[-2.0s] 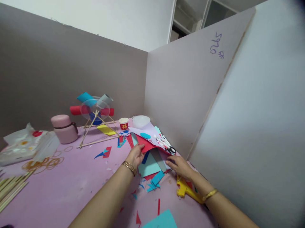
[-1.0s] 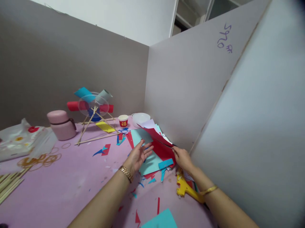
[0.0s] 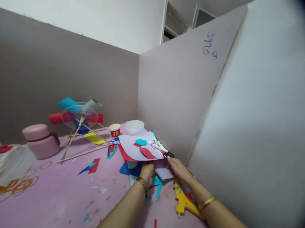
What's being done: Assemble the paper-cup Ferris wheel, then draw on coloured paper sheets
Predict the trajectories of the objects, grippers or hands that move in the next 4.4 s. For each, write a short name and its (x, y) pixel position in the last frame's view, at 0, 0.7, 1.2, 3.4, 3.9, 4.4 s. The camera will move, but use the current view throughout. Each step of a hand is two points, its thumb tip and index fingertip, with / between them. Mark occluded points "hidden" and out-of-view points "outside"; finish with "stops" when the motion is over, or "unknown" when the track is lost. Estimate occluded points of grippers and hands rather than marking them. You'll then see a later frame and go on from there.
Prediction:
large lavender and red paper sheets: (141, 149) (138, 171) stops
stack of coloured paper strips: (162, 171) (116, 227) outside outside outside outside
turquoise paper sheet: outside outside outside hidden (121, 150) (124, 153)
small blue paper rectangle: (161, 178) (161, 178) (161, 178) hidden (132, 145) (137, 155)
left hand: (154, 157)/(155, 157) (111, 227)/(117, 218) outside unknown
right hand: (164, 159)/(165, 166) (164, 169)/(163, 165) outside unknown

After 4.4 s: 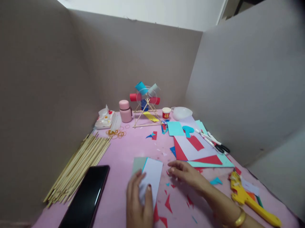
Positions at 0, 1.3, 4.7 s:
stack of coloured paper strips: (148, 184) (140, 190) (154, 177)
left hand: (145, 187)/(143, 175) (142, 190)/(136, 181) (158, 179)/(147, 168)
right hand: (171, 167)/(168, 165) (153, 206)/(149, 189) (202, 202)/(194, 185)

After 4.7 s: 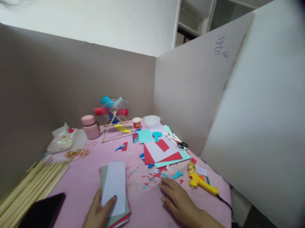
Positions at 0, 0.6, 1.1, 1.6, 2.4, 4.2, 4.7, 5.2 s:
stack of coloured paper strips: (115, 191) (126, 195) (129, 187) (133, 191) (142, 198) (139, 183) (143, 187) (142, 189)
lavender paper strip: hidden hidden (86, 185) (84, 190) (81, 198) (73, 205) stops
grey-green paper strip: hidden (95, 184) (97, 185) (95, 196) (90, 217) (91, 191) stops
red paper strip: hidden (113, 183) (113, 182) (117, 192) (124, 211) (115, 191) (113, 191) (112, 192)
left hand: (120, 193)/(110, 185) (117, 193)/(121, 189) (98, 194)/(91, 190) unknown
right hand: (163, 201)/(157, 187) (131, 190)/(128, 187) (133, 191)/(128, 186) (135, 190)/(131, 184) (141, 188)/(143, 176) (141, 186)/(137, 176) (144, 181)/(141, 177) (142, 183)/(139, 179)

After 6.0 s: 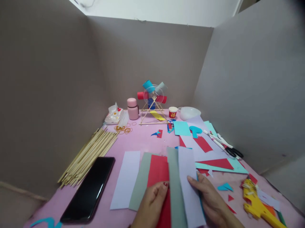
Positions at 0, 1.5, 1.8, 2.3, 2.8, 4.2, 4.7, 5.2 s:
stack of coloured paper strips: (187, 187) (186, 174) (185, 177) (184, 171) (183, 172) hidden hidden (187, 176)
lavender paper strip: (126, 179) (126, 179) (123, 171) (117, 170) stops
red paper strip: (159, 181) (157, 177) (157, 177) (157, 177) (157, 177) (157, 177) (157, 177) (154, 175)
left hand: (167, 182)/(174, 189) (147, 173)/(145, 160) (140, 175)/(141, 162) (143, 176)/(142, 162) (139, 174)/(136, 164) unknown
right hand: (188, 176)/(184, 168) (188, 174)/(179, 164) (186, 173)/(179, 165) stops

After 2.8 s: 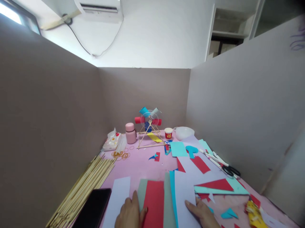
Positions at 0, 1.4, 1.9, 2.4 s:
stack of coloured paper strips: (184, 199) hidden hidden (189, 204)

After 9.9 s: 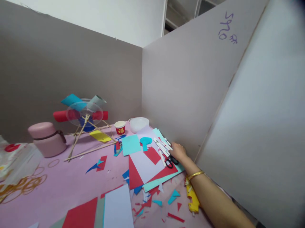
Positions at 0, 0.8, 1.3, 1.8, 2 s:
white marker with red tip: hidden (152, 158) outside outside outside
right hand: (170, 150)/(171, 147) (157, 166)/(154, 169) outside outside outside

